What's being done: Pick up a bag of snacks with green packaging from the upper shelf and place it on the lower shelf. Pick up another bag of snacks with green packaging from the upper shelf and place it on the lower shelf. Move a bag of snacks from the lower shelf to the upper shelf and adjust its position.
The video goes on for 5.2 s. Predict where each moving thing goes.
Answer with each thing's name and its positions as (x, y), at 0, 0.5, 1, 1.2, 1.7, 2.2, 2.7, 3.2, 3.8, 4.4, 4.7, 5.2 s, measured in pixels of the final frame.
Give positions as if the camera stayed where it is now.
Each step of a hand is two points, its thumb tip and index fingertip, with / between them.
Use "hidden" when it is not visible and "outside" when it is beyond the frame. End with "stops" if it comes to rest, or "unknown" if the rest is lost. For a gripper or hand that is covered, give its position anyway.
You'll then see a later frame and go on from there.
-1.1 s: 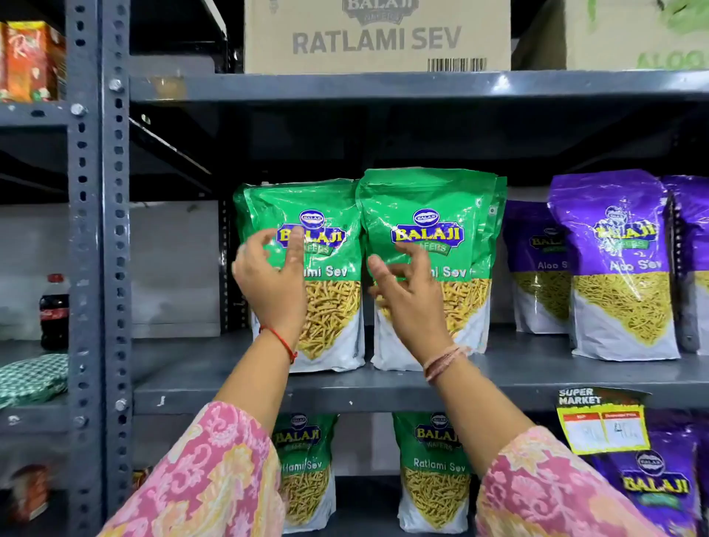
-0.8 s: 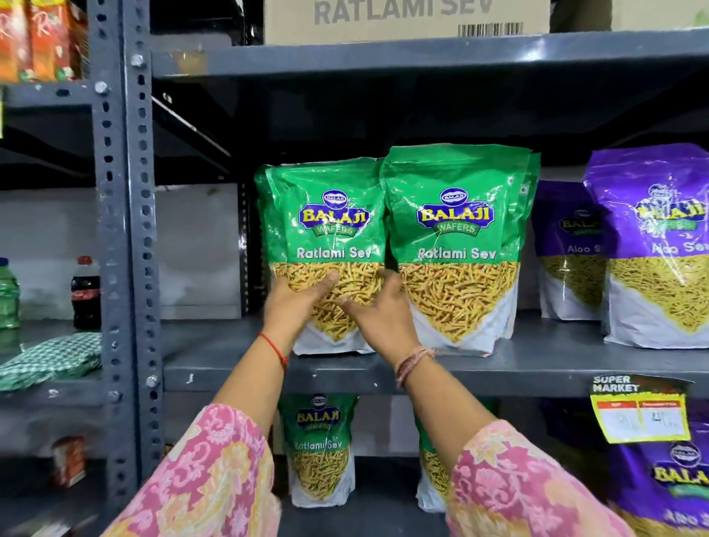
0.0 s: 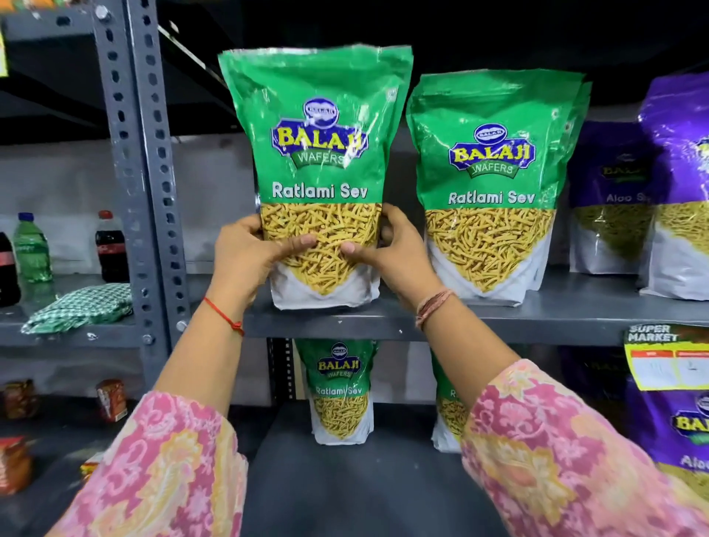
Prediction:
green Balaji Ratlami Sev bag: (319, 179) (370, 344) (363, 414) (363, 414) (366, 419) stops
green Balaji Ratlami Sev bag: (491, 186) (491, 186) (491, 186) (491, 186) (491, 186) (484, 182) (549, 330) (479, 427) (468, 445) stops
green Balaji Ratlami Sev bag: hidden hidden (332, 256) (332, 256) (332, 256) (332, 256) (332, 256) (332, 256) (332, 256) (331, 196) (331, 196) (313, 172)
left hand: (317, 239)/(299, 222) (385, 510)/(341, 468) (359, 476)/(349, 453) (357, 476)/(349, 456) (444, 326)/(418, 307) (490, 270)/(437, 232) (571, 535)/(466, 405) (462, 502)/(436, 449) (431, 433)/(415, 423) (332, 249)/(296, 259) (337, 260)/(305, 269) (285, 251)/(284, 246)
right hand: (333, 251)/(360, 216) (400, 488)/(414, 409) (385, 478)/(391, 433) (383, 481)/(387, 438) (495, 316)/(532, 291) (487, 268)/(515, 268) outside/(599, 470) (488, 512)/(511, 479) (452, 431)/(490, 400) (358, 248)/(382, 255) (356, 257)/(359, 260) (315, 250)/(345, 237)

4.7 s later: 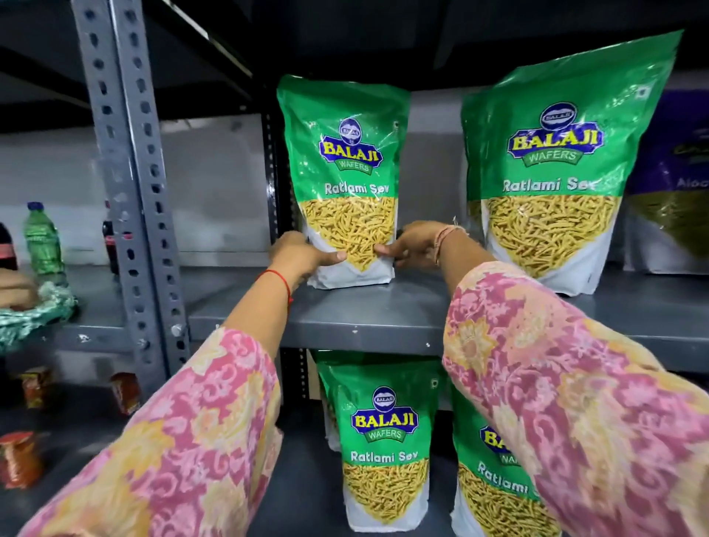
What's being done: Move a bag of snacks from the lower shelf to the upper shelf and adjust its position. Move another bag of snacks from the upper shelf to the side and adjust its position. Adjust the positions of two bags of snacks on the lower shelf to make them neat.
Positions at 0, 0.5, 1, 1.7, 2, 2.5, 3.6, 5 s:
green Balaji Ratlami Sev bag: (383, 438) (383, 438) (383, 438) (383, 438) (383, 438) (383, 438) (383, 438) (336, 445)
green Balaji Ratlami Sev bag: (347, 183) (326, 154) (328, 173) (319, 180) (319, 180) (319, 180) (319, 180) hidden
green Balaji Ratlami Sev bag: (556, 175) (556, 175) (556, 175) (562, 174) (555, 175) (607, 141) (604, 189) hidden
left hand: (353, 256)/(316, 266) (293, 246)/(291, 240) (293, 268)/(289, 260) (486, 218)/(450, 196) (516, 264)/(515, 261) (599, 260)/(523, 235) (536, 294)/(495, 266) outside/(300, 511)
right hand: (374, 252)/(378, 256) (326, 246)/(362, 230) (335, 271)/(365, 251) (522, 241)/(628, 195) (536, 252)/(562, 243) (605, 251)/(614, 239) (622, 286)/(696, 251) outside/(367, 521)

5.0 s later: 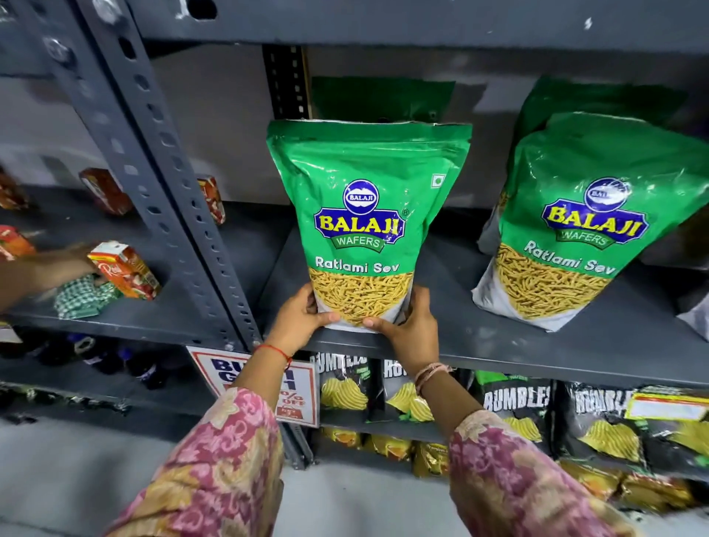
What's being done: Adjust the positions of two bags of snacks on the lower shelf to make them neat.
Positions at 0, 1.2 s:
green Balaji Ratlami Sev bag: (363, 230) (334, 228)
left hand: (337, 321)/(328, 289) (519, 328)/(497, 289)
right hand: (365, 320)/(398, 294) (550, 328)/(573, 295)

